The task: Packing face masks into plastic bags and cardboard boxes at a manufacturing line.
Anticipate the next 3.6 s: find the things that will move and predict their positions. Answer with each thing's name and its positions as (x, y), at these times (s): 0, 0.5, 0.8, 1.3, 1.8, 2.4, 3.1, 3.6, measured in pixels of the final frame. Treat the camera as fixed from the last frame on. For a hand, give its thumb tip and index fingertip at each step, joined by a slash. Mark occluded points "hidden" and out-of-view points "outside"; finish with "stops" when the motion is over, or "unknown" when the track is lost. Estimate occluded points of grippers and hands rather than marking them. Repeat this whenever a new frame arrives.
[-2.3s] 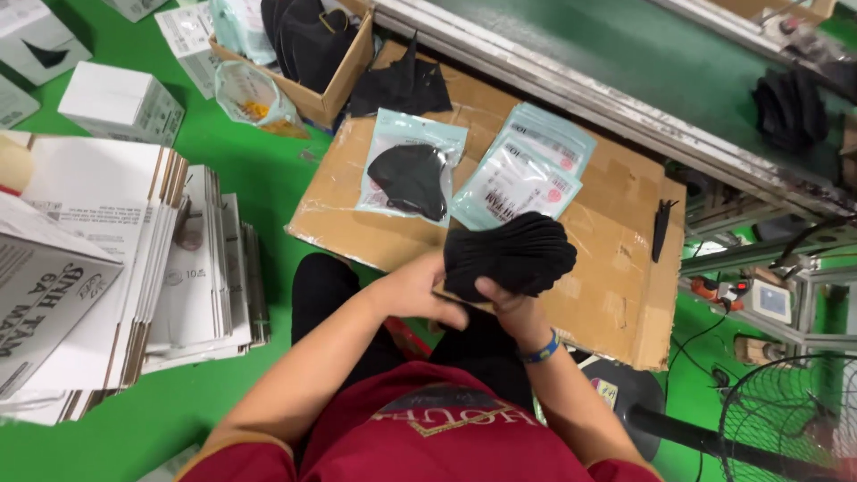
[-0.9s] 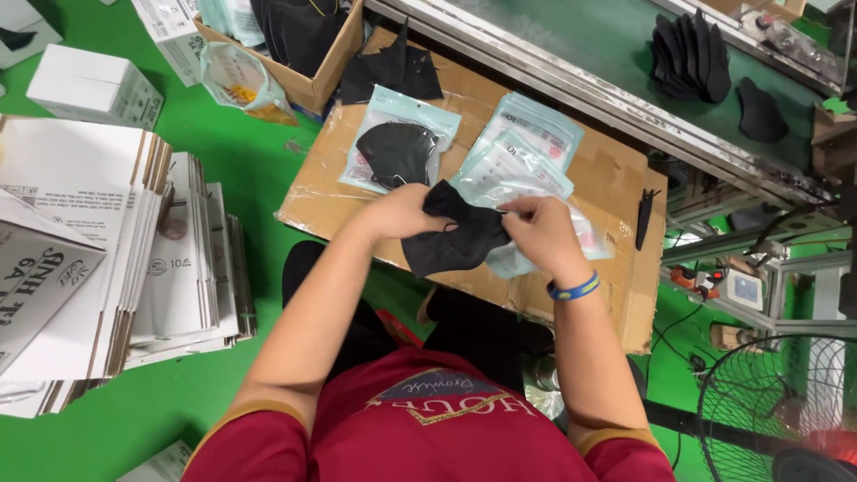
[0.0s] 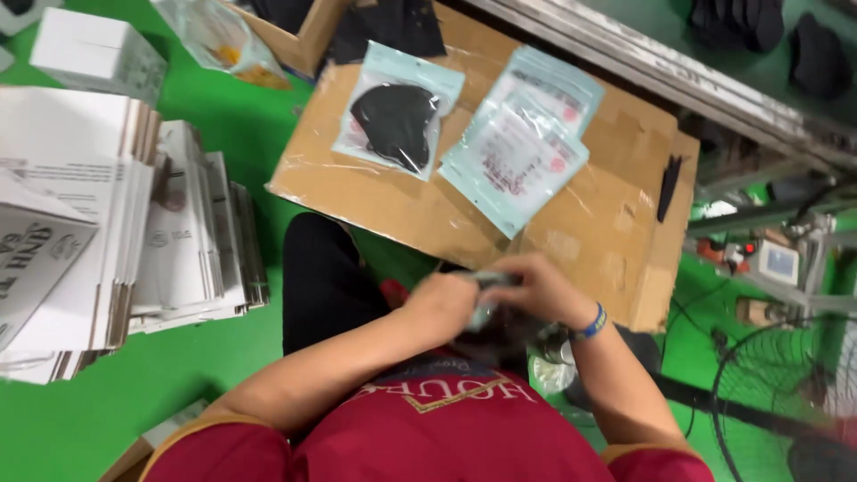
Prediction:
stack of black face masks: (481, 277) (488, 312) (494, 310) (402, 136) (418, 90) stops
light blue plastic mask bag: (487, 297) (485, 288) (489, 291) (410, 117) (420, 83) stops
stack of black face masks: (737, 19) (737, 19) (737, 19) (737, 19) (721, 10) outside (521, 199) (496, 224)
left hand: (483, 312)/(476, 308) (470, 284)/(464, 272) (472, 282)/(463, 275) (424, 102)/(423, 33) (548, 63)/(541, 27) (683, 28)/outside (484, 239)/(494, 176) (466, 242)/(473, 202)
right hand: (488, 301)/(484, 283) (497, 278)/(492, 268) (513, 275)/(507, 269) (479, 100)/(502, 74) (703, 41)/(716, 41) (705, 39)/(715, 31) (480, 240)/(488, 209) (472, 257)/(506, 191)

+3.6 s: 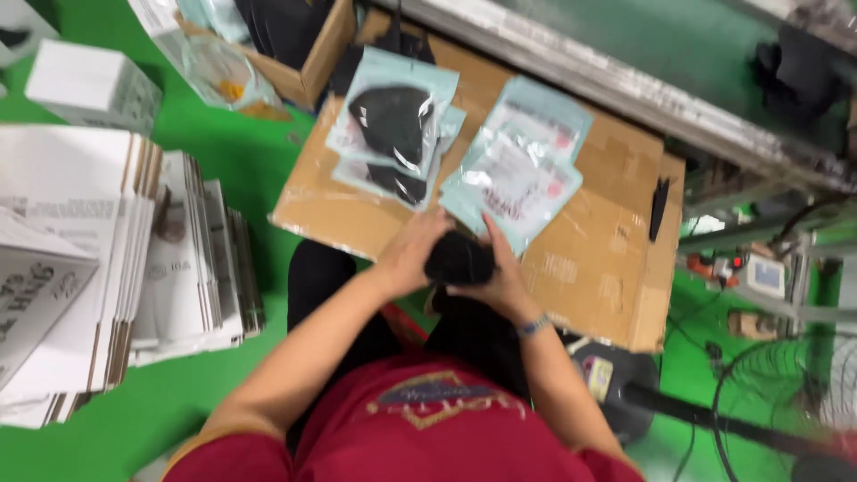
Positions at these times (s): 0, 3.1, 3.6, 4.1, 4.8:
stack of black face masks: (459, 260) hidden (448, 410) (412, 101) (369, 95)
light blue plastic mask bag: hidden hidden (459, 379) (416, 80) (377, 83)
left hand: (445, 272)/(449, 230) (415, 301)/(419, 287) (429, 378)/(419, 370) (373, 69)/(316, 19) (371, 91)/(329, 57)

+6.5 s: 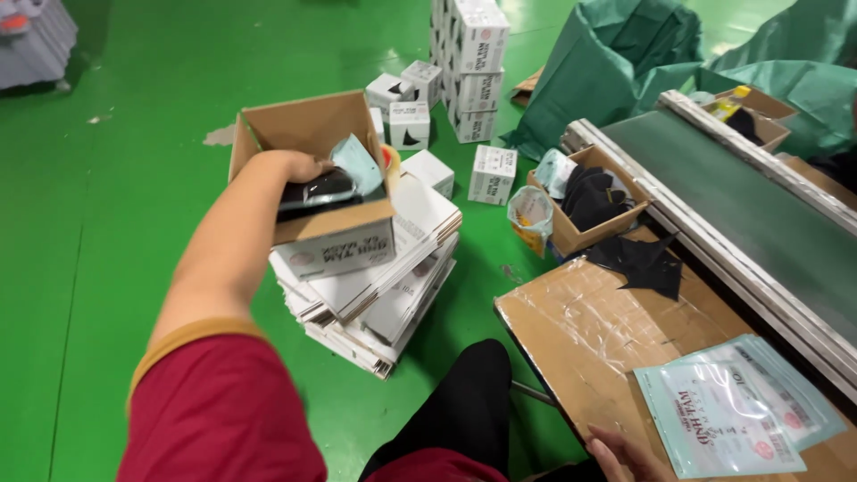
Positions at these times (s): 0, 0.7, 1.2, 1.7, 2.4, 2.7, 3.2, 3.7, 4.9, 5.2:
stack of black face masks: (319, 187) (312, 182) (311, 147) hidden hidden hidden hidden hidden hidden hidden
light blue plastic mask bag: (332, 181) (315, 174) (321, 147) hidden hidden hidden hidden hidden hidden hidden
stack of black face masks: outside outside outside outside outside outside outside (830, 419) (761, 475) (769, 448)
left hand: (334, 163)/(324, 160) (305, 205)/(300, 158) (592, 318)/(627, 282) (685, 382)/(709, 370) outside outside outside (847, 426)/(823, 321) (753, 455)/(782, 408) (773, 451)/(800, 405)
right hand: (598, 440)/(600, 428) (625, 449)/(619, 437) unknown

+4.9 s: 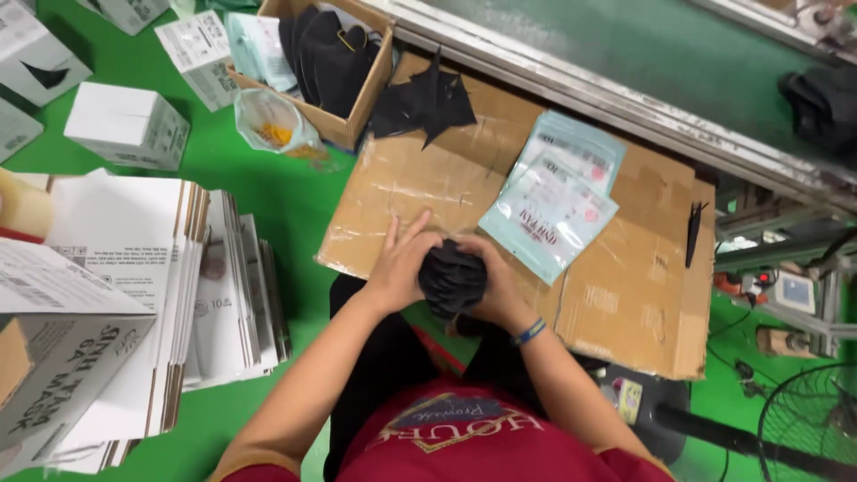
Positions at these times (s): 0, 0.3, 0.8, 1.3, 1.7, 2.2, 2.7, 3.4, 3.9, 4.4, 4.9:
stack of black face masks: (453, 276) (454, 246) (469, 255) (467, 295) (480, 300) (458, 264) (514, 292) (484, 326) (435, 170) stops
light blue plastic mask bag: (548, 216) (548, 216) (548, 216) (532, 196) (532, 204) (558, 265) (488, 300) (485, 307) (435, 163) stops
stack of black face masks: (820, 107) (820, 107) (820, 107) (820, 107) (820, 107) (820, 107) (820, 107) (820, 107) outside outside outside
left hand: (438, 276)/(438, 232) (443, 273)/(445, 226) (441, 325)/(436, 241) (451, 300)/(472, 235) (478, 307)/(491, 257) (457, 260)/(459, 249) (473, 302)/(484, 288) (465, 292)/(456, 284) (529, 98)/(526, 66) outside outside
right hand: (447, 282)/(459, 237) (456, 274)/(458, 237) (454, 301)/(448, 277) (498, 245)/(504, 244) (508, 228)/(505, 207) (505, 250)/(499, 237) (447, 335)/(429, 300) (500, 279)/(498, 276) (743, 26)/(780, 10) (807, 12)/(832, 9) (803, 16)/(810, 19)

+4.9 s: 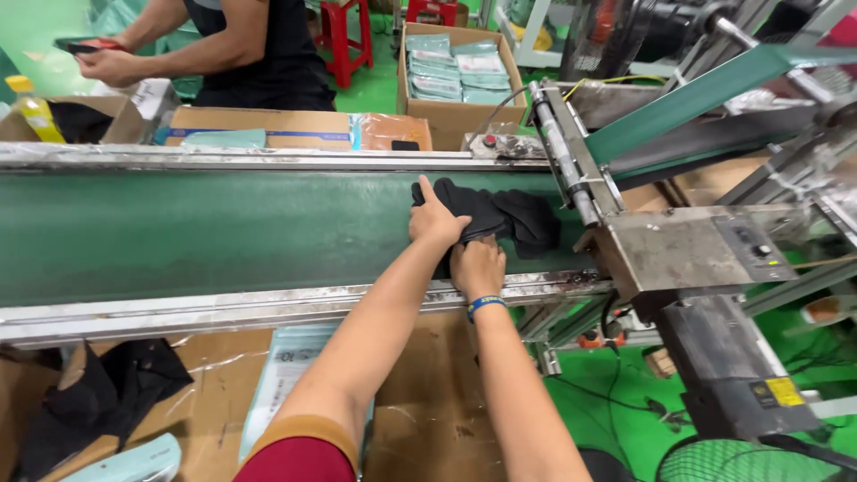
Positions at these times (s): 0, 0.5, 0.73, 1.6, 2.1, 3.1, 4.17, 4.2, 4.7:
stack of black face masks: (462, 214) outside outside outside outside outside outside outside outside
light blue plastic mask bag: (288, 382) (288, 382) (288, 382) (288, 382) (333, 462) outside outside outside outside
left hand: (468, 217)/(412, 178) (318, 439)/(240, 350) outside outside outside outside outside outside outside
right hand: (459, 243)/(470, 237) (450, 371)/(417, 359) outside outside outside outside outside outside outside

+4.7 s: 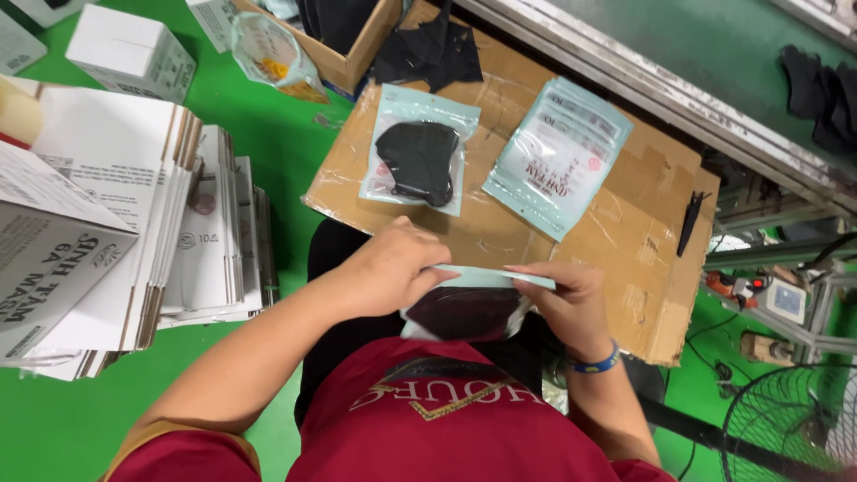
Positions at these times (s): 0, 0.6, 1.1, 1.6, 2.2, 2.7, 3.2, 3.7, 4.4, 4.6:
stack of black face masks: (462, 311) (444, 193) (344, 273) outside (39, 300) hidden hidden hidden hidden hidden
light blue plastic mask bag: (469, 297) (447, 175) (347, 245) outside (46, 293) hidden hidden hidden hidden hidden
white printed cardboard box: (56, 248) (56, 248) (56, 248) (56, 248) (57, 311) (33, 301) (51, 279) (43, 317) (155, 345) (150, 276)
black fabric scrap: hidden hidden hidden hidden hidden hidden hidden hidden (482, 95) (251, 245)
left hand: (452, 280)/(437, 275) (425, 201)/(417, 176) (316, 278)/(302, 229) outside (83, 283)/(51, 249) (145, 370)/(62, 315) (71, 303)/outside (4, 349)/outside (98, 381)/(52, 370) (83, 297)/(38, 284)
right hand: (523, 282)/(517, 270) (499, 149)/(504, 156) (354, 267)/(354, 230) (200, 273)/(191, 260) (68, 286)/(29, 259) (65, 274)/(27, 249) (70, 266)/(58, 220) (94, 339)/(57, 247) (481, 95)/(491, 111) (254, 216)/(277, 220)

